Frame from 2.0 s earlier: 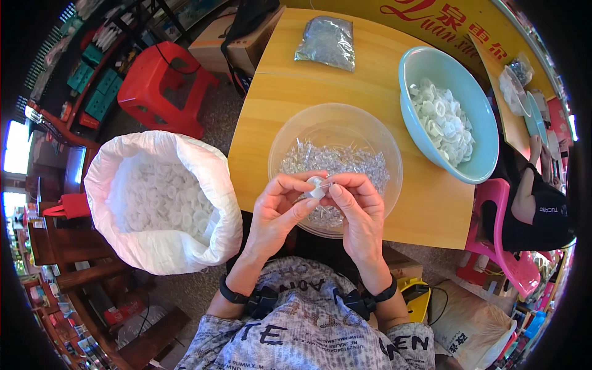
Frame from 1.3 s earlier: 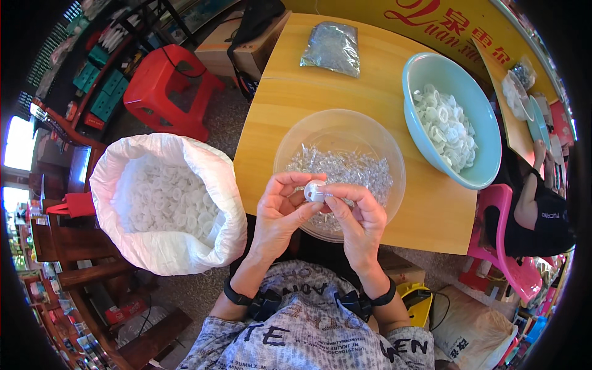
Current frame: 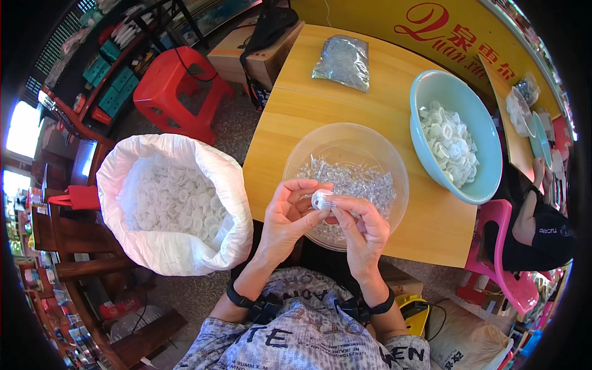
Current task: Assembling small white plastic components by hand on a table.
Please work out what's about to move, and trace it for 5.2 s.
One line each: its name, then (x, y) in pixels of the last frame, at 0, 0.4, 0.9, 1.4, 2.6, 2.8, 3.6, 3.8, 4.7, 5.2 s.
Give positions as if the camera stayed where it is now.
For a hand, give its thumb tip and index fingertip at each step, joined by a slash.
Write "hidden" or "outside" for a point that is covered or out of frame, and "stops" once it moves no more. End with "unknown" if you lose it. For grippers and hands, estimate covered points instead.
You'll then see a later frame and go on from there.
small white plastic cap: (322, 200) (322, 200) (319, 203) (323, 208) (454, 155) (480, 140) hidden hidden hidden hidden
small white plastic cap: hidden hidden hidden hidden hidden hidden (218, 193) (215, 196) (313, 205) (325, 211)
left hand: (327, 215)/(313, 183) (326, 215)/(314, 184) (322, 216)/(313, 192) (323, 222)/(320, 200) (241, 203)/(219, 176) (193, 194)/(184, 179) (223, 198)/(223, 183) (223, 204)/(222, 187) (309, 215)/(314, 194) (325, 222)/(330, 194)
right hand: (339, 211)/(335, 203) (338, 211)/(335, 203) (338, 211)/(339, 203) (340, 215)/(341, 208) (453, 168)/(453, 165) (486, 144)/(489, 142) (315, 206)/(313, 201) (314, 207)/(311, 202) (357, 208)/(352, 201) (353, 208)/(349, 201)

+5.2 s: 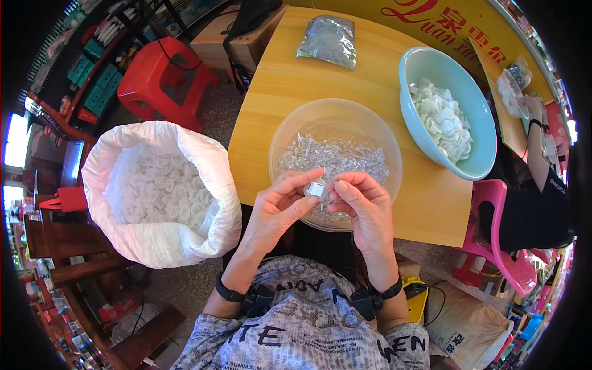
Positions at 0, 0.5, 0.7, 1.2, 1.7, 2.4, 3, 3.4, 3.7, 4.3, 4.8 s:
small white plastic cap: (314, 190) (307, 182) (306, 179) (304, 178) (305, 180) (306, 185) (308, 187) (310, 192) (315, 195) (406, 131) hidden
tiny clear bulb with wire leads: (331, 187) (319, 183) (318, 182) (315, 179) (316, 182) (319, 185) (321, 186) (321, 194) (325, 197) hidden hidden
left hand: (315, 202)/(319, 172) (306, 191)/(309, 162) (304, 186)/(307, 160) (302, 185)/(306, 161) (306, 193)/(305, 161) (307, 203)/(307, 166) (307, 201)/(309, 168) (310, 207)/(312, 170) (315, 212)/(315, 171) (268, 203)/(250, 157) (197, 190)/(189, 169)
right hand: (344, 186)/(339, 179) (328, 190)/(325, 182) (328, 187)/(326, 178) (323, 188)/(321, 179) (324, 188)/(323, 179) (328, 188)/(328, 182) (329, 190)/(331, 184) (325, 197)/(327, 189) (330, 200)/(330, 191) (420, 141)/(423, 135) (396, 146)/(397, 132)

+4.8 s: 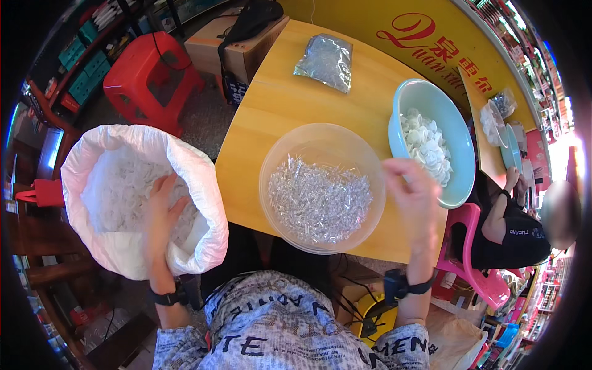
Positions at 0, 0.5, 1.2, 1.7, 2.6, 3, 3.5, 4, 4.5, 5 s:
tiny clear bulb with wire leads: hidden hidden (317, 194) (318, 205) (321, 209) (314, 211) (320, 205) (309, 211) (305, 210) (303, 206)
left hand: (180, 200)/(173, 177) (191, 201)/(181, 179) (181, 206)/(171, 178) (209, 196)/(209, 182) (309, 223)/(313, 211) (306, 221)/(308, 214) (300, 219)/(304, 197) (293, 214)/(295, 197) (293, 215)/(292, 194) (294, 215)/(289, 187)
right hand: (386, 175)/(389, 162) (317, 198)/(314, 194) (331, 199)/(324, 190) (327, 211)/(322, 199) (332, 209)/(332, 203) (323, 214)/(322, 206) (325, 212)/(326, 205) (317, 218)/(320, 209) (310, 219)/(314, 210) (307, 214)/(311, 205)

